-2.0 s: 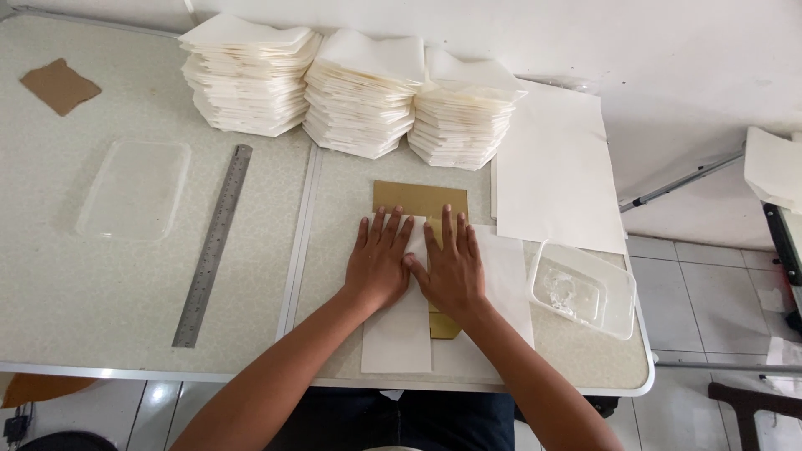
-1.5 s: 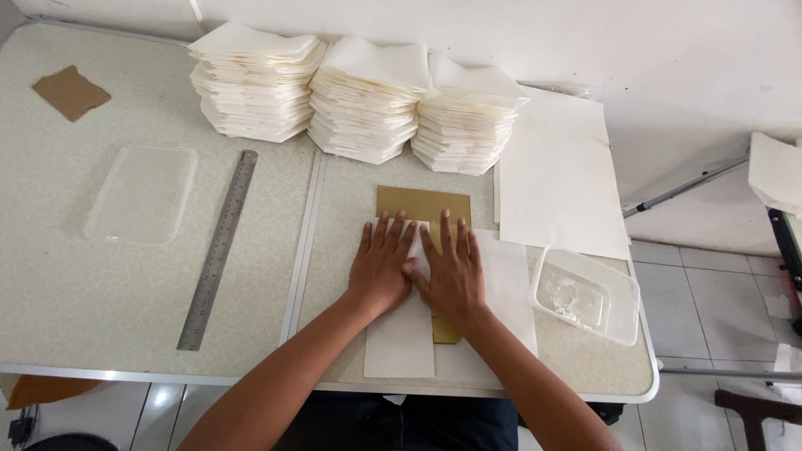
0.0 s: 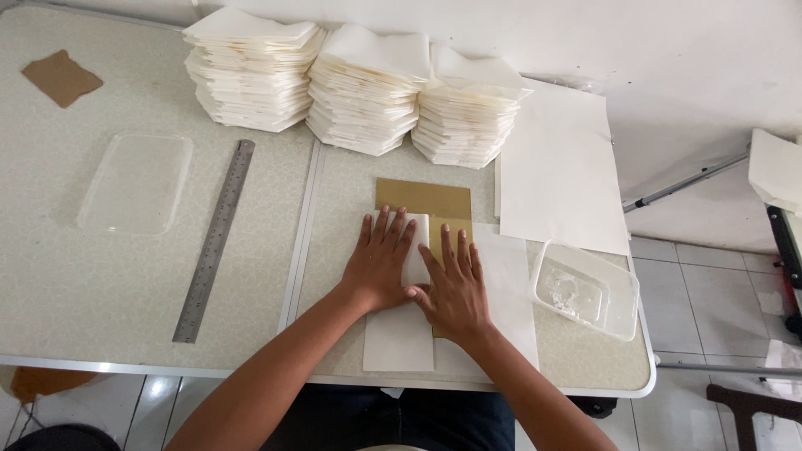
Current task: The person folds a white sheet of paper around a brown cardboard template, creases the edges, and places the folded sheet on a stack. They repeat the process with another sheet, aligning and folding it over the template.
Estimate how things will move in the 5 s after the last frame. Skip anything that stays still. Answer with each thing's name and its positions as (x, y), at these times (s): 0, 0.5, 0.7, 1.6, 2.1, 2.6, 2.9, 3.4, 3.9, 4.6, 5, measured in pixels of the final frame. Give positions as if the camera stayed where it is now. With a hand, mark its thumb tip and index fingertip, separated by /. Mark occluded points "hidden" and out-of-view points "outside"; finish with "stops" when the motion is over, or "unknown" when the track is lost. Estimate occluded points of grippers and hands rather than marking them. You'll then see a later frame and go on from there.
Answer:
left hand: (424, 293)/(413, 224) (423, 285)/(412, 225) (424, 284)/(413, 225) (421, 291)/(411, 222) (431, 292)/(409, 221) (419, 267)/(407, 219) stops
right hand: (404, 285)/(420, 248) (404, 280)/(424, 258) (403, 275)/(424, 253) (392, 281)/(419, 230) (398, 244)/(431, 207) (536, 301)/(565, 296) (547, 309)/(557, 315) (552, 320)/(568, 321) (555, 322)/(568, 311) (575, 319)/(575, 320) (578, 327)/(569, 322)

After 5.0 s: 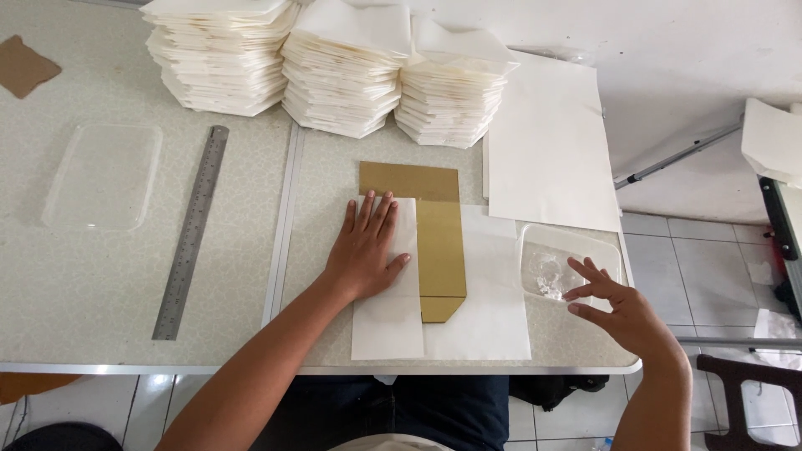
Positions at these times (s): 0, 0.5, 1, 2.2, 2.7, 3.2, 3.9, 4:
right hand: (571, 308)/(561, 303) (568, 312)/(567, 311) (572, 305)/(573, 312) (398, 367)/(415, 329) (375, 394)/(413, 314) (402, 354)/(422, 307) (418, 343)/(426, 265) (416, 347)/(423, 257)

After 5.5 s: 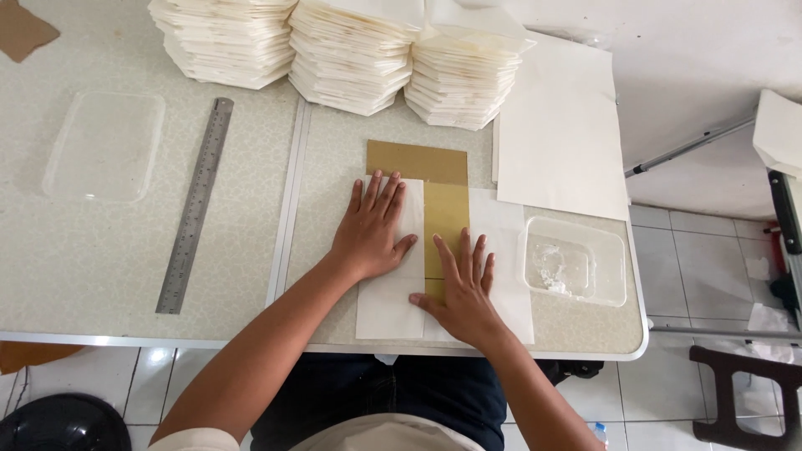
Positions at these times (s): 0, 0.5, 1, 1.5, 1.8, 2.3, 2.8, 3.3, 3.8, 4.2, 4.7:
right hand: (409, 297)/(436, 236) (406, 333)/(439, 254) (427, 320)/(446, 264) (422, 340)/(418, 317) (417, 336)/(424, 337) (428, 331)/(430, 327) (423, 345)/(425, 324) (429, 325)/(435, 299) (433, 335)/(436, 304) (429, 312)/(444, 283) (420, 304)/(461, 241)

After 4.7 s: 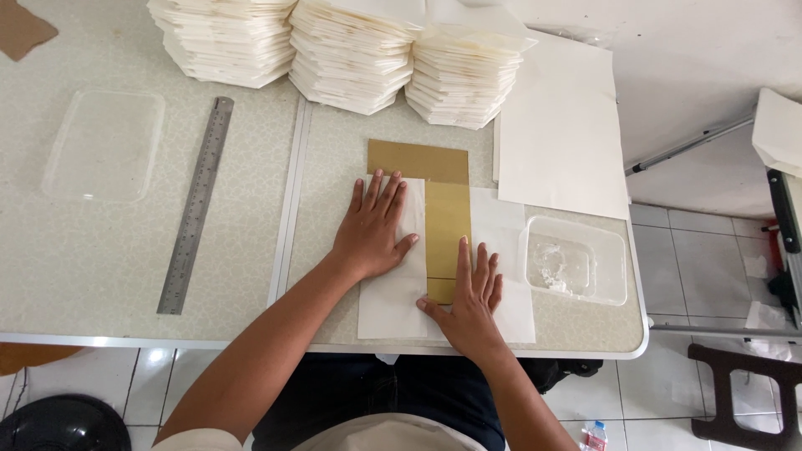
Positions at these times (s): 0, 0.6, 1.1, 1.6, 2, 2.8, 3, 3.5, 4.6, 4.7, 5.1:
white paper sheet: (445, 261) (444, 261) (445, 262) (445, 262) (446, 262) (445, 262) (444, 262) (444, 263) (425, 261) (424, 261) (396, 257)
brown cardboard template: (442, 213) (442, 213) (442, 213) (442, 213) (442, 213) (442, 213) (442, 213) (442, 213) (424, 212) (424, 212) (418, 205)
left hand: (415, 237)/(405, 188) (417, 235)/(404, 183) (417, 235)/(403, 183) (417, 236)/(403, 184) (418, 236)/(403, 185) (417, 235)/(403, 183) (418, 236)/(404, 183) (414, 230)/(404, 184) (391, 227)/(385, 178) stops
right hand: (421, 304)/(462, 241) (422, 328)/(433, 283) (401, 355)/(421, 306) (412, 354)/(422, 328) (388, 364)/(421, 307) (383, 369)/(420, 308) (394, 381)/(423, 324) (375, 350)/(420, 282) (482, 291)/(540, 263) (488, 287)/(539, 255) (414, 288)/(443, 238)

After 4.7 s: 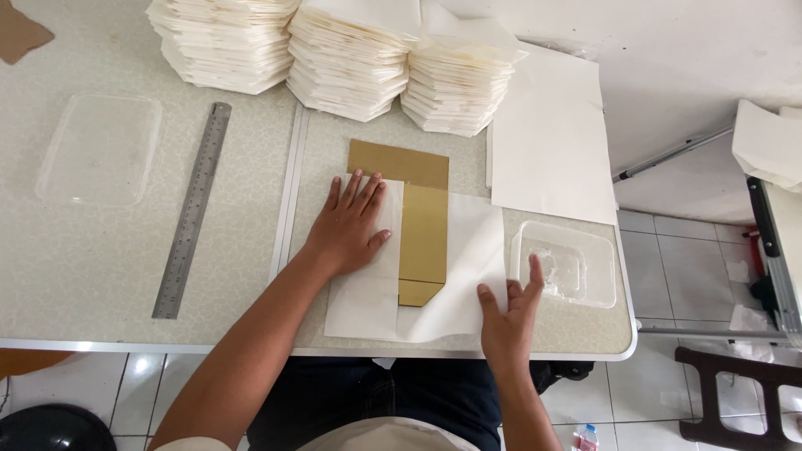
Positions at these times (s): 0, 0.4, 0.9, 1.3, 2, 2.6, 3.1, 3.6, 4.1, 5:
white paper sheet: (421, 264) (394, 261) (392, 259) (393, 259) (394, 263) (404, 266) (422, 266) stops
brown cardboard template: (421, 217) (415, 210) (399, 166) (400, 166) (416, 209) (425, 219) stops
left hand: (388, 231)/(382, 184) (389, 231)/(382, 184) (389, 232)/(383, 184) (388, 235)/(386, 188) (400, 256)/(394, 194) (407, 266)/(399, 201) (411, 260)/(401, 204) (411, 263)/(401, 204) (405, 317)/(401, 239) (400, 330)/(398, 251)
right hand: (484, 289)/(533, 258) (412, 291)/(440, 242) (393, 300)/(398, 259) (391, 298)/(393, 260) (420, 295)/(437, 261) (450, 351)/(453, 342) (452, 232)/(492, 196) (453, 242)/(484, 201) (448, 246)/(482, 202) (477, 287)/(509, 243)

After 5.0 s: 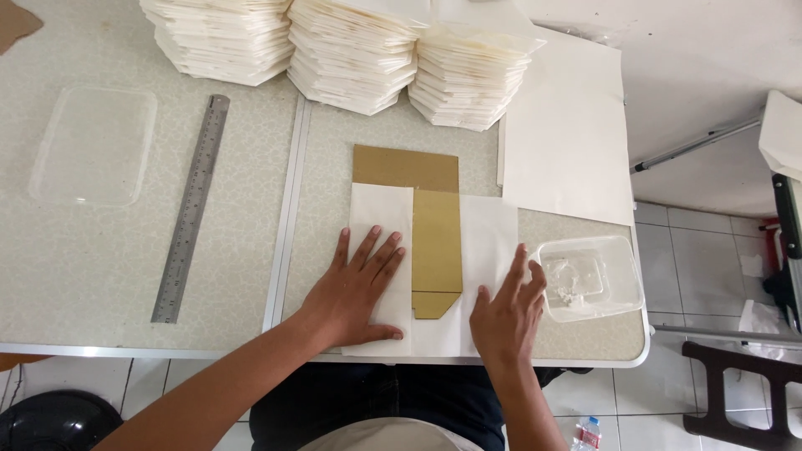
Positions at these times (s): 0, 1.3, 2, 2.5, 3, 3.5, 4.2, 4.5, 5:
white paper sheet: (429, 273) (391, 237) (405, 243) (392, 246) stops
brown cardboard template: (432, 224) (385, 191) (411, 199) (379, 148) stops
left hand: (405, 336)/(404, 254) (376, 299)/(359, 217) (400, 306)/(387, 228) (399, 304)/(388, 227) (399, 304)/(387, 227) (397, 294)/(387, 227) (395, 294)/(388, 229) (388, 283)/(388, 228) (392, 277)/(390, 231)
right hand: (486, 292)/(521, 248) (461, 313)/(521, 270) (464, 247)/(539, 212) (404, 245)/(406, 177) (395, 242)/(383, 181) (401, 239)/(399, 180) (399, 242)/(395, 192) (392, 245)/(384, 193) (393, 254)/(389, 198)

